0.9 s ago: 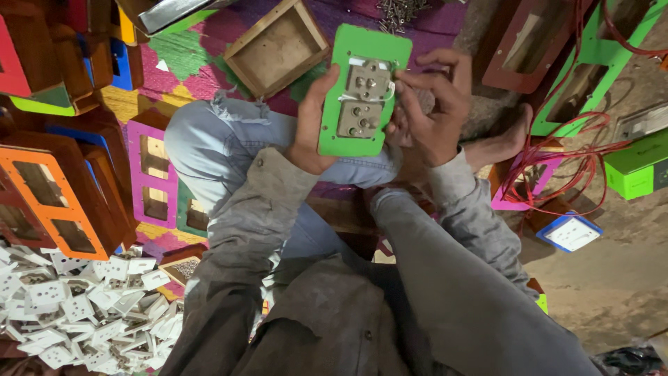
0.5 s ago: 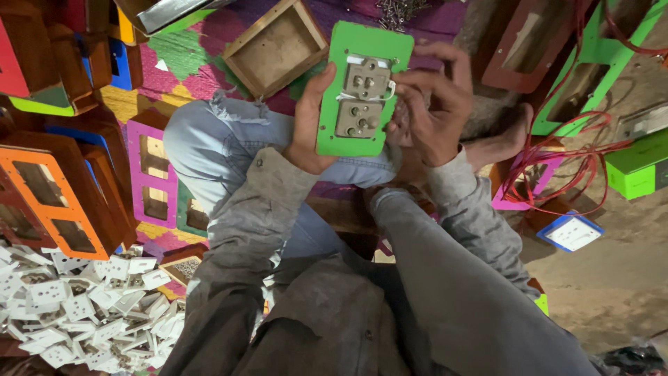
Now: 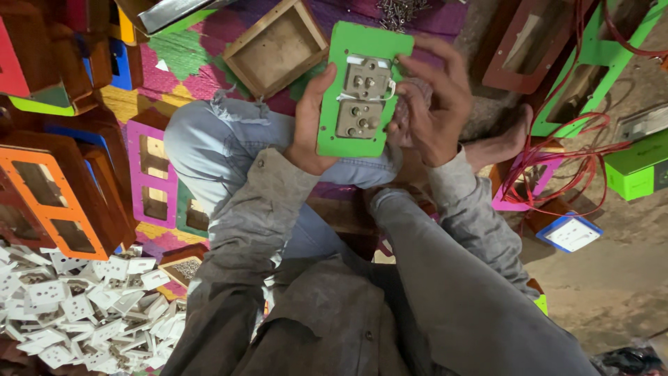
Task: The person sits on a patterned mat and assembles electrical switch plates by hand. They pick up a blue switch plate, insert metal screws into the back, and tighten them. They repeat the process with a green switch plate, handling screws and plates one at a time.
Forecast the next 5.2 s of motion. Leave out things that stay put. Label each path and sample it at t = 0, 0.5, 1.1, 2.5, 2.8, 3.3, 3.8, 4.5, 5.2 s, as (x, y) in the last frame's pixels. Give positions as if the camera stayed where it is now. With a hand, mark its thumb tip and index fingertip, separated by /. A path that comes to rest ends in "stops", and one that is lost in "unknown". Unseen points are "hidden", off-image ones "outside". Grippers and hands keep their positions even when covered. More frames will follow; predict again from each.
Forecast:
green switch plate with white socket: (363, 90) (362, 90) (358, 95) (361, 106) (362, 104) (366, 104) (350, 91) (371, 87) (318, 70)
left hand: (328, 65)/(378, 66) (326, 67)/(376, 68) (366, 84)/(350, 58) (362, 89)/(364, 78) (365, 90)/(362, 78) (371, 96)/(363, 78) (352, 70)/(336, 52) (387, 135)/(375, 49) (278, 88)/(330, 40)
right hand: (398, 86)/(408, 71) (403, 86)/(407, 68) (377, 115)/(386, 78) (417, 60)/(426, 40) (413, 90)/(415, 75) (394, 95)/(403, 85) (366, 114)/(379, 77) (377, 113)/(391, 87) (402, 41)/(408, 29)

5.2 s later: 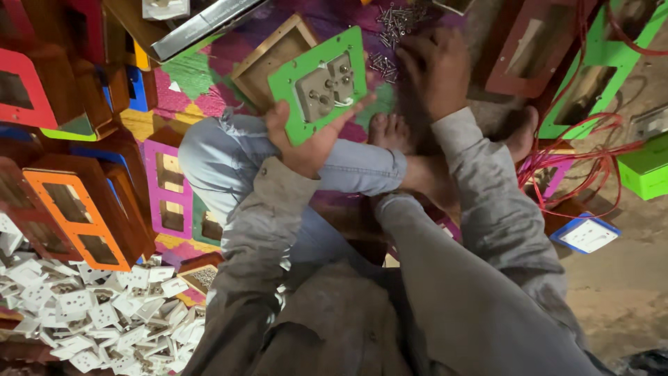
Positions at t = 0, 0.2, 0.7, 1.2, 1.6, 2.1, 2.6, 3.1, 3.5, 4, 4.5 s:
green switch plate with white socket: (320, 86) (326, 87) (336, 94) (339, 97) (342, 98) (345, 102) stops
left hand: (282, 105)/(331, 55) (270, 93)/(340, 55) (277, 88)/(333, 63) (285, 95)/(331, 69) (292, 99)/(338, 70) (292, 103)/(338, 72) (302, 107)/(341, 80) (303, 111)/(338, 80) (298, 107)/(340, 77) (290, 103)/(334, 76) (289, 103)/(335, 74)
right hand: (403, 50)/(409, 38) (403, 53)/(405, 44) (394, 80)/(400, 71) (398, 73)/(403, 64) (398, 79)/(405, 67) (393, 82)/(397, 69) (392, 83)/(395, 71) (395, 85)/(400, 75) (392, 83)/(402, 73) (391, 92)/(397, 80) (398, 93)/(407, 78)

